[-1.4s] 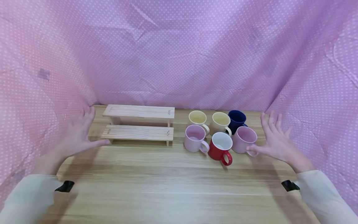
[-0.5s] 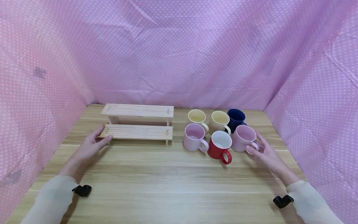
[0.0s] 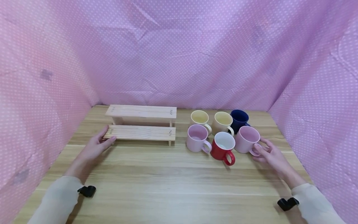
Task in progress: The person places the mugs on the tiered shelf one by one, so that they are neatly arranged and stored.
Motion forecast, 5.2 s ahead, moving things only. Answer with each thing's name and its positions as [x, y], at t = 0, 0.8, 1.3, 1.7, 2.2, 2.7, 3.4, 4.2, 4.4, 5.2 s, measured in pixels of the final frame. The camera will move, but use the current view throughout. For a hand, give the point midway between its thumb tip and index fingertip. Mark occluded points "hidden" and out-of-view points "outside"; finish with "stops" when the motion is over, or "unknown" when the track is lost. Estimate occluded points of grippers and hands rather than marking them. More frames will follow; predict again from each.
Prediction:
pink mug: [247, 139] [247, 139] [247, 139] [247, 139] [247, 140] [255, 125] [224, 122] [164, 111] [154, 109] [122, 102]
right hand: [256, 143] [254, 149] [255, 150] [254, 149] [257, 147] [269, 136] [240, 129] [174, 114] [162, 113] [125, 104]

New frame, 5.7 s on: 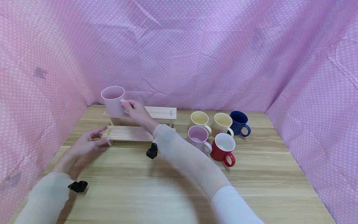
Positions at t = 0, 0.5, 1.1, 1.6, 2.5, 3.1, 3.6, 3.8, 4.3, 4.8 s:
right hand: [117, 103] [116, 102] [121, 105] [133, 112] [202, 125] [247, 134] [238, 153] [237, 157] [232, 159] [229, 160]

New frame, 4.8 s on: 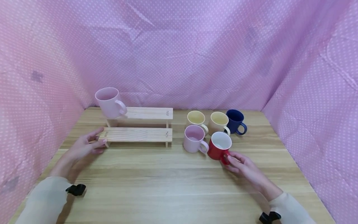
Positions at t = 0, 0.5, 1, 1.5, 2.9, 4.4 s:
red mug with white interior: [220, 146] [220, 146] [220, 146] [220, 146] [225, 134] [153, 104]
right hand: [226, 158] [226, 156] [224, 159] [224, 158] [235, 147] [159, 111]

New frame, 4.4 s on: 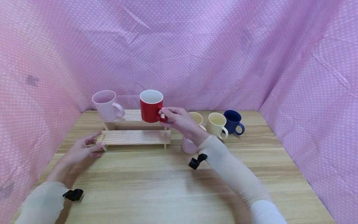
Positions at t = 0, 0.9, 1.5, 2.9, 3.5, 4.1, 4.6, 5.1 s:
red mug with white interior: [152, 106] [138, 104] [135, 104] stops
right hand: [157, 113] [141, 108] [138, 108] [146, 108] [181, 106] [207, 133] [203, 143] [201, 147]

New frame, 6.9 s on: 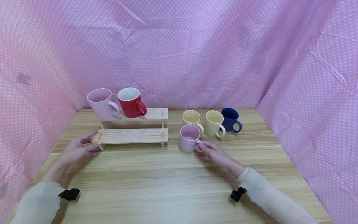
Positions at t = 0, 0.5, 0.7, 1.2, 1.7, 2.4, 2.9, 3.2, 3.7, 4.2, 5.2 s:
pink mug: [190, 138] [189, 139] [189, 139] [187, 136] [185, 129] [178, 118] [171, 111] [168, 107] [159, 103] [156, 103] [155, 103]
right hand: [196, 147] [196, 147] [196, 147] [195, 142] [194, 136] [187, 125] [182, 117] [177, 112] [167, 107] [164, 106] [162, 107]

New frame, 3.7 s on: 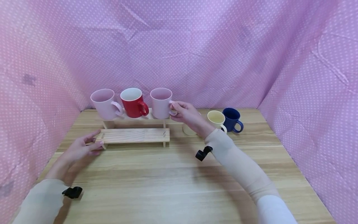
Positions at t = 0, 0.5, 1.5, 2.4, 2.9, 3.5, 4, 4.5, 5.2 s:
right hand: [169, 106] [166, 105] [164, 106] [170, 106] [189, 107] [234, 109] [244, 117] [240, 124] [240, 126]

